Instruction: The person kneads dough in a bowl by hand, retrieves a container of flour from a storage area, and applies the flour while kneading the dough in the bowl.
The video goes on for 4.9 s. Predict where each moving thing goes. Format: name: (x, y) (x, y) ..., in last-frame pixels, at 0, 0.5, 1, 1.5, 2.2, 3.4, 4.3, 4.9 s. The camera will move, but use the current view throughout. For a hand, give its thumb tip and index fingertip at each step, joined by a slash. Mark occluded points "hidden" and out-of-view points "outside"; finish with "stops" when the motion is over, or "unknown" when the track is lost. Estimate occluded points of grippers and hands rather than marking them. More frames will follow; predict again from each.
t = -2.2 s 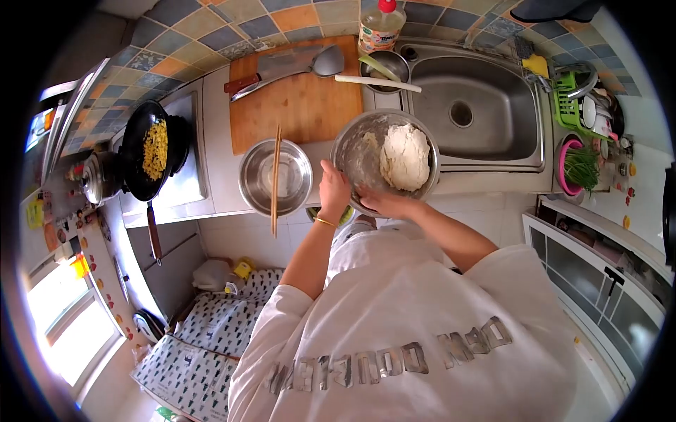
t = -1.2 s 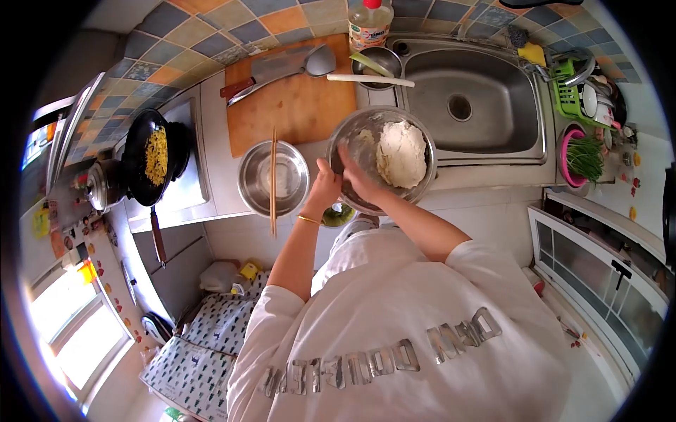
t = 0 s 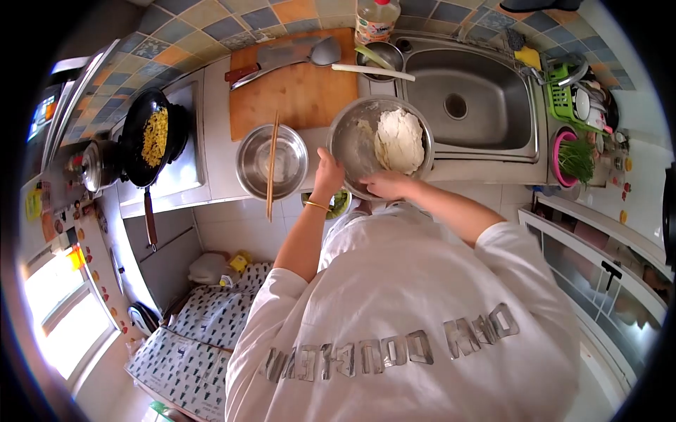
lump of white dough: (399, 140) (397, 138) (398, 138) (398, 140) (359, 137) (360, 144) stops
right hand: (370, 184)/(362, 182) (397, 146)/(393, 139) (402, 166)/(399, 153) (400, 152)/(420, 137) (348, 158)/(367, 138) (383, 191)/(376, 193) (403, 171)/(394, 160) (393, 185)/(386, 172)

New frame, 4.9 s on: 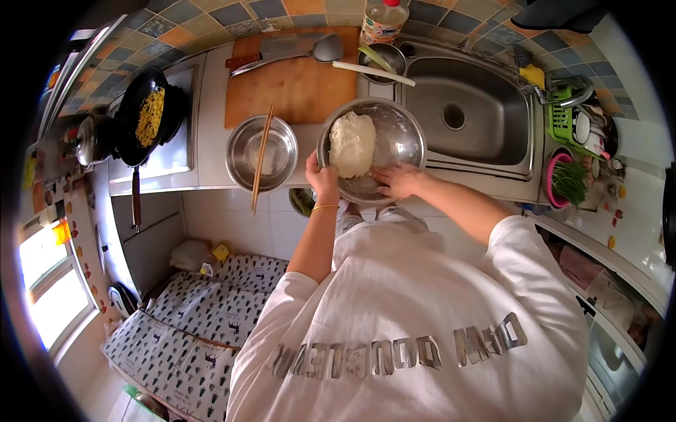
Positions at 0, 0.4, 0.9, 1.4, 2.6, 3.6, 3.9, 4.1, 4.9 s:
left hand: (329, 168)/(320, 148) (329, 166)/(321, 148) (330, 167)/(326, 148) (328, 165)/(325, 147) (325, 171)/(311, 149) (412, 189)/(403, 156) (386, 167)/(394, 164) (386, 156)/(394, 155) (386, 156)/(397, 154)
right hand: (381, 189)/(375, 175) (385, 170)/(376, 152) (385, 165)/(381, 141) (395, 156)/(386, 134) (381, 155)/(384, 152) (432, 137)/(397, 128) (428, 141)/(395, 124) stops

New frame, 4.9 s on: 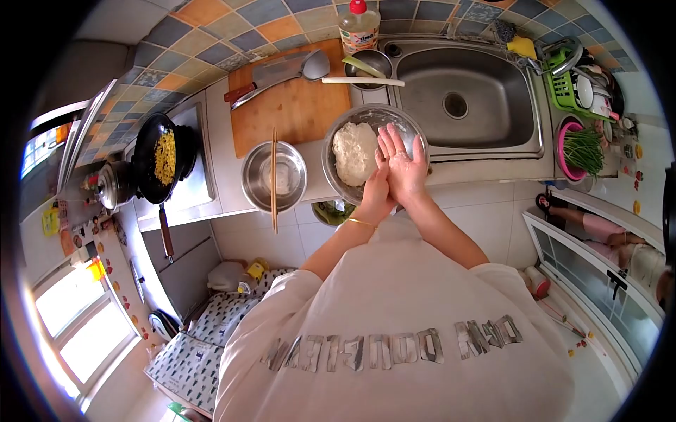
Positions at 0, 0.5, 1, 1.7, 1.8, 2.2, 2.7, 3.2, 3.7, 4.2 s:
left hand: (386, 162)/(397, 157) (391, 169)/(395, 160) (392, 160)/(399, 152) (388, 148)/(397, 147) (389, 150)/(395, 145) (399, 153)/(392, 142) (361, 155)/(377, 151) (376, 151)/(387, 156) (364, 142)/(389, 148) (373, 169)/(380, 146)
right hand: (419, 137)/(386, 127) (421, 144)/(387, 134) (423, 138)/(386, 137) (389, 146)/(383, 131) (387, 143)/(383, 128) (380, 154)/(381, 134) (385, 157)/(386, 137) (377, 186)/(367, 168) (392, 165)/(374, 156) (394, 156)/(379, 148)

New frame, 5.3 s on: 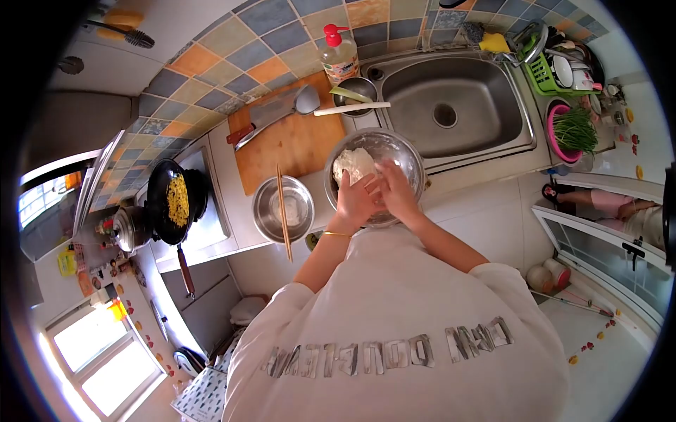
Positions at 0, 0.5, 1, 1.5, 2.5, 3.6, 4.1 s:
lump of white dough: (355, 174) (355, 174) (358, 178) (357, 182) (371, 176) stops
left hand: (346, 171)/(378, 175) (353, 176)/(371, 172) (346, 208)/(338, 189) (344, 210)/(337, 208) (344, 207)/(331, 197) stops
right hand: (379, 180)/(376, 165) (359, 191)/(359, 175) (374, 165)/(376, 159) (357, 176)/(366, 166) (382, 185)/(391, 177) (365, 183)/(370, 180) (379, 176)/(382, 176)

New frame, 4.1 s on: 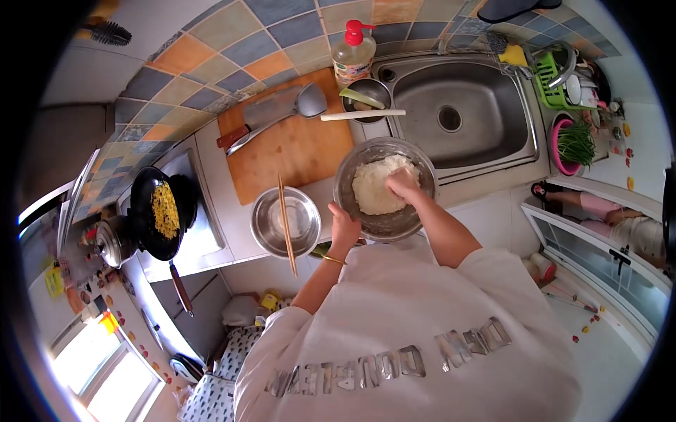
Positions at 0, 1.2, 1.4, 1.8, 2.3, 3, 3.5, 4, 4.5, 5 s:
left hand: (352, 218)/(338, 206) (353, 218)/(338, 205) (354, 218)/(338, 205) (354, 220)/(339, 208) (360, 215)/(344, 193) (385, 220)/(385, 196) (328, 201)/(357, 182) (351, 209)/(378, 197) (389, 224)/(373, 197) (355, 222)/(343, 213)
right hand: (389, 188)/(392, 188) (359, 208)/(362, 210) (374, 212)/(377, 214) (383, 199)/(384, 204) (384, 225)/(380, 217) (396, 193)/(394, 184) (351, 211)/(349, 182) (370, 196)/(366, 178) (385, 170)/(381, 156) (378, 188)/(385, 171)

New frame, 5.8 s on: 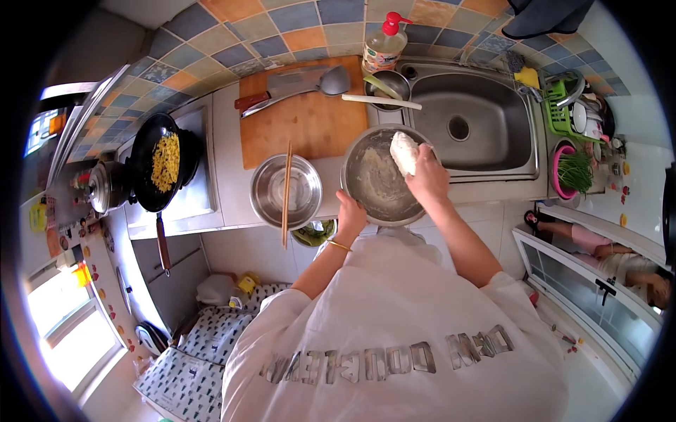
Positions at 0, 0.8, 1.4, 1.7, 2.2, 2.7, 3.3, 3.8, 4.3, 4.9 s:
lump of white dough: (406, 155) (383, 178) (385, 187) (386, 183) (385, 177) (385, 193) (403, 161) (393, 166) (380, 190) (383, 190)
left hand: (358, 203)/(347, 195) (360, 204)/(349, 196) (357, 202)/(348, 193) (357, 200)/(348, 193) (356, 199)/(347, 191) (354, 197)/(345, 188) (355, 197)/(346, 188) (357, 195)/(346, 182) (353, 196)/(343, 177) (354, 196)/(341, 179)
right hand: (411, 176)/(423, 152) (393, 140)/(396, 153) (371, 169)/(395, 157) (371, 189)/(386, 173) (371, 165)/(385, 154) (377, 190)/(388, 177) (394, 188)/(416, 151) (377, 180)/(390, 155) (365, 167)/(374, 174) (380, 163)/(381, 161)

